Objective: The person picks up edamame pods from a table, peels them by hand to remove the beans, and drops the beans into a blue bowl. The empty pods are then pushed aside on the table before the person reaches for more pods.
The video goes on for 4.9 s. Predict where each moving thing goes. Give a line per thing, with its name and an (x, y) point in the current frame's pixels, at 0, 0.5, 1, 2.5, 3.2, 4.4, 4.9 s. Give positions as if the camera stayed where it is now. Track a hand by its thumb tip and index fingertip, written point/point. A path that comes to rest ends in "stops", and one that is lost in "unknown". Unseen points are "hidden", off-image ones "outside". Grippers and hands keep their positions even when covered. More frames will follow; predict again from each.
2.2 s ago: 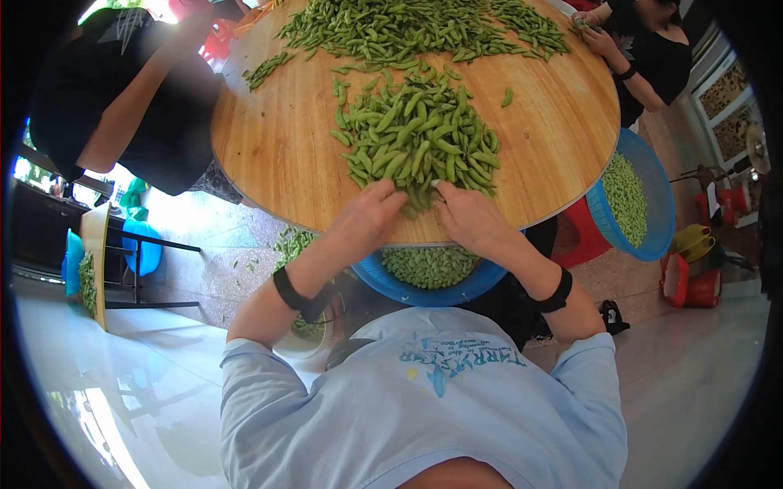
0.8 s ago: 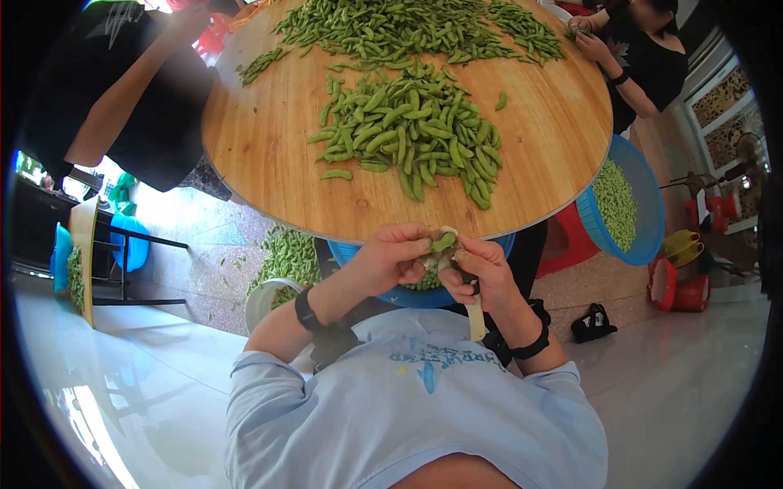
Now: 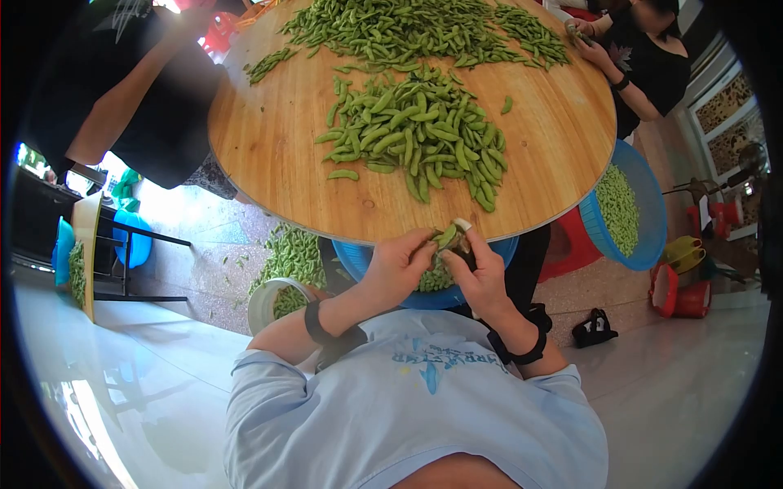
small knife with cream handle: (470, 260) (463, 258) (455, 256) (470, 287) (467, 259) (467, 267) (461, 272)
green edamame pod: (447, 236) (421, 275) hidden hidden hidden hidden hidden
green edamame pod: (344, 175) (344, 175) (345, 174) (442, 224) (440, 229) hidden hidden
green edamame pod: hidden hidden hidden hidden hidden (369, 137) (428, 203)
left hand: (430, 248)/(433, 246) (405, 287)/(407, 275) (340, 181)/(345, 166) (428, 238)/(429, 224) (428, 238)/(429, 232) (370, 150)/(367, 136) (413, 217)/(427, 212)
right hand: (448, 256)/(447, 231) (453, 265)/(451, 248) (442, 264)/(439, 240) (460, 234)/(443, 229) (445, 240)/(453, 211) (454, 240)/(443, 212) (449, 230)/(428, 201)

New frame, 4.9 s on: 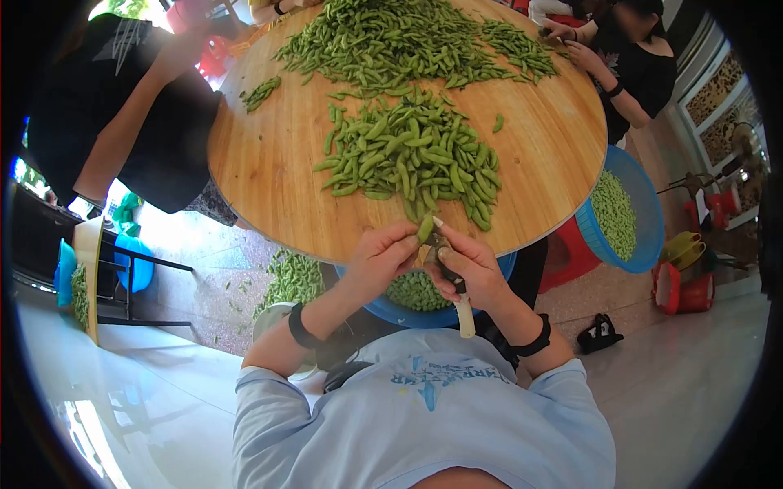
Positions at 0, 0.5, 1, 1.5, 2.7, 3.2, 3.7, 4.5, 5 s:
small knife with cream handle: (460, 291) (461, 294) (471, 308) (467, 309) hidden (457, 287) (475, 288) (469, 294) (469, 304)
green edamame pod: (426, 227) (434, 235) (439, 253) (439, 249) (441, 290) hidden hidden hidden hidden
green edamame pod: hidden hidden hidden hidden hidden hidden (397, 182) (444, 234) (443, 244)
left hand: (412, 241)/(425, 235) (422, 248)/(430, 238) (418, 256)/(433, 248) (430, 267)/(428, 251) (434, 293)/(437, 282) (374, 277)/(367, 270) (404, 186)/(394, 178) (429, 243)/(433, 229) (436, 256)/(436, 239)
right hand: (447, 252)/(426, 225) (449, 256)/(429, 230) (458, 267)/(439, 254) (456, 261)/(440, 254) (453, 286)/(453, 269) (449, 286)/(452, 274) (466, 253)/(451, 234) (461, 247)/(441, 234) (462, 254)/(444, 246)

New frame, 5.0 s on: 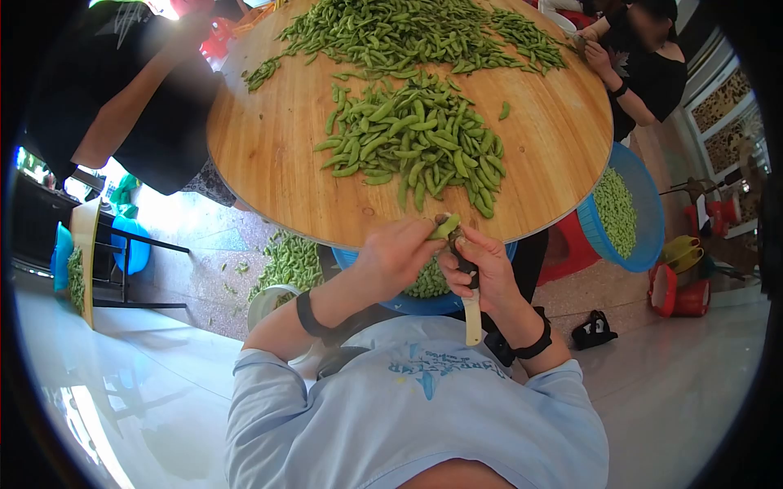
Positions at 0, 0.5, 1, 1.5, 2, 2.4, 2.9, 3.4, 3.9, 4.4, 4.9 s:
small knife with cream handle: (470, 291) (469, 256) (470, 264) (470, 272) (470, 304) (467, 303) (464, 279) (464, 276) (470, 290) (473, 292) (478, 298)
green edamame pod: (445, 227) (448, 235) (440, 265) (443, 253) (440, 256) (440, 259) (441, 265) hidden hidden hidden hidden
green edamame pod: hidden hidden hidden hidden hidden hidden hidden hidden (375, 179) (441, 229) (446, 245)
left hand: (438, 240)/(438, 222) (436, 248)/(438, 240) (432, 269)/(439, 262) (441, 263)/(443, 255) (435, 263)/(427, 242) (432, 263)/(422, 240) (431, 267)/(430, 247) (366, 255)/(360, 240) (373, 198)/(370, 187) (423, 242)/(435, 232) (425, 247)/(441, 242)
right hand: (465, 239)/(446, 230) (451, 246)/(459, 216) (446, 269)/(444, 250) (452, 264)/(454, 243) (455, 272)/(438, 248) (450, 273)/(436, 249) (442, 275)/(442, 255) (445, 281)/(448, 261) (458, 256)/(444, 236) (463, 252)/(439, 228) (468, 256)/(445, 240)

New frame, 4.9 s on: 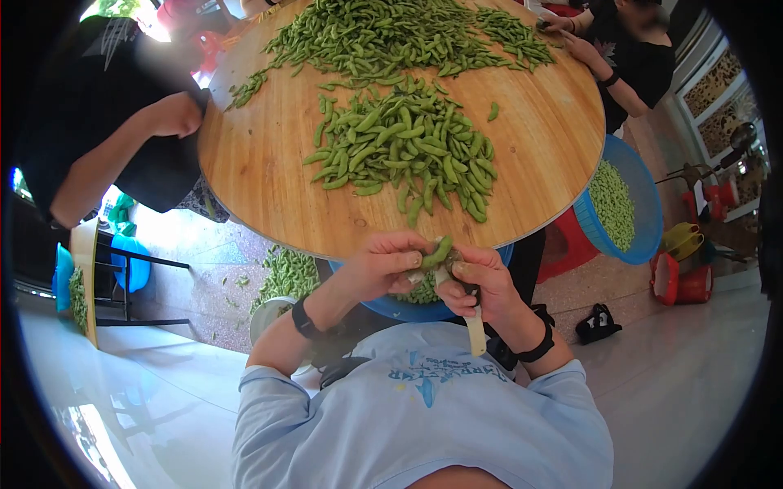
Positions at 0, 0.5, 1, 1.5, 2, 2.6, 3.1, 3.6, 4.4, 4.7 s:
small knife with cream handle: (472, 306) (462, 309) (464, 292) (461, 266) (461, 271) (466, 278) (475, 272) (486, 263) (537, 276) (533, 294)
green edamame pod: (438, 253) (434, 245) (439, 238) (439, 251) (440, 276) (438, 276) (436, 269) hidden hidden hidden
green edamame pod: hidden hidden hidden hidden hidden hidden hidden hidden (452, 242) (505, 247)
left hand: (417, 257)/(433, 251) (422, 264)/(426, 242) (428, 254)/(437, 253) (433, 273)/(429, 267) (431, 290)/(429, 285) (424, 280)/(430, 280) (424, 285)/(428, 264) (377, 259)/(375, 247) (449, 244)/(454, 236) (490, 251)/(494, 246)
right hand: (460, 264)/(436, 249) (449, 258)/(431, 250) (452, 254)/(436, 241) (444, 260)/(445, 225) (447, 271)/(441, 252) (451, 279)/(448, 264) (460, 271)/(458, 257) (463, 262)/(464, 250) (527, 240)/(518, 231) (523, 270)/(504, 242)

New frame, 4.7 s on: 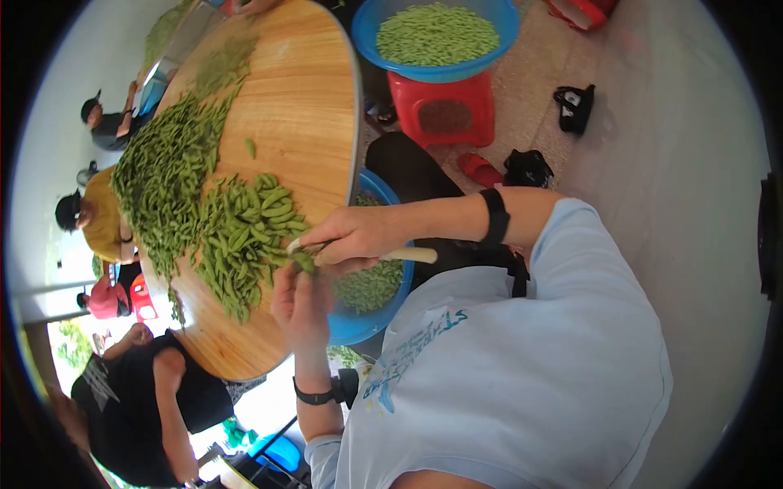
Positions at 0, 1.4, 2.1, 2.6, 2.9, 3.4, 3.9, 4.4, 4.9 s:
small knife with cream handle: (373, 252) (361, 230) (343, 267) (333, 292) (304, 282) (306, 286) (320, 274) (334, 262) (327, 278)
green edamame pod: (303, 260) (280, 241) (280, 269) (277, 283) (277, 287) (288, 286) (288, 288) (271, 358) hidden
left hand: (301, 274)/(307, 261) (278, 254)/(278, 242) (285, 279)/(274, 272) (276, 301)/(286, 288) (272, 296)/(278, 286) (292, 296)/(289, 282) (292, 300)/(287, 290) (274, 365)/(267, 357) (278, 268)/(271, 272)
right hand: (323, 263)/(295, 263) (301, 248)/(297, 261) (290, 270)/(278, 273) (288, 283)/(281, 285) (298, 290)/(274, 276) (299, 291)/(275, 281) (308, 297)/(287, 285) (307, 264)/(289, 250) (306, 316)/(289, 313)

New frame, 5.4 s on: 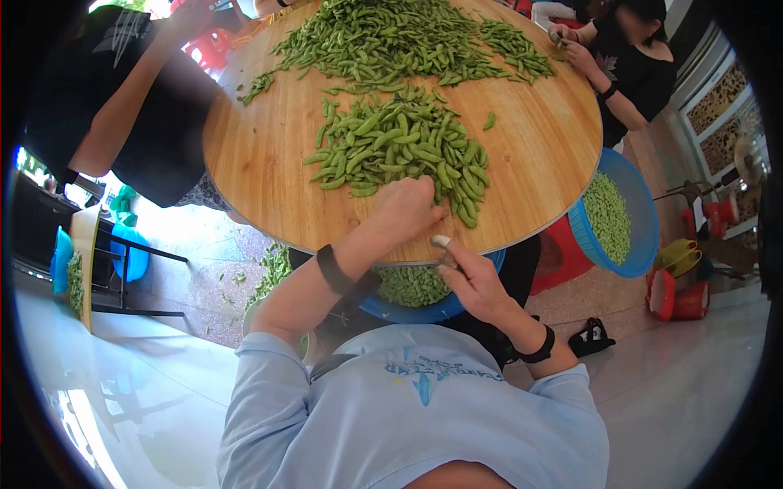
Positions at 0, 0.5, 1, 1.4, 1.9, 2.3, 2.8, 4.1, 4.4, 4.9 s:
small knife with cream handle: (462, 279) (458, 288) (459, 289) (468, 296) (463, 292) (467, 256) hidden (420, 313) (415, 313) (403, 308)
green edamame pod: hidden (436, 227) (439, 232) (443, 238) (445, 238) (445, 251) (440, 273) hidden hidden hidden
left hand: (438, 208)/(420, 199) (425, 240)/(429, 235) (424, 243)/(429, 233) (435, 253)/(437, 236) (430, 247)/(432, 247) (432, 260)/(436, 256) (435, 269)/(448, 266) (243, 252)/(242, 245) (253, 235)/(250, 223) (326, 188)/(329, 174)
right hand: (443, 270)/(438, 243) (450, 242)/(434, 219) (450, 250)/(436, 225) (464, 246)/(448, 236) (452, 252)/(445, 231) (453, 252)/(454, 231) (446, 275)/(444, 258) (423, 317)/(420, 312) (417, 319)/(414, 314) (403, 318)/(398, 306)

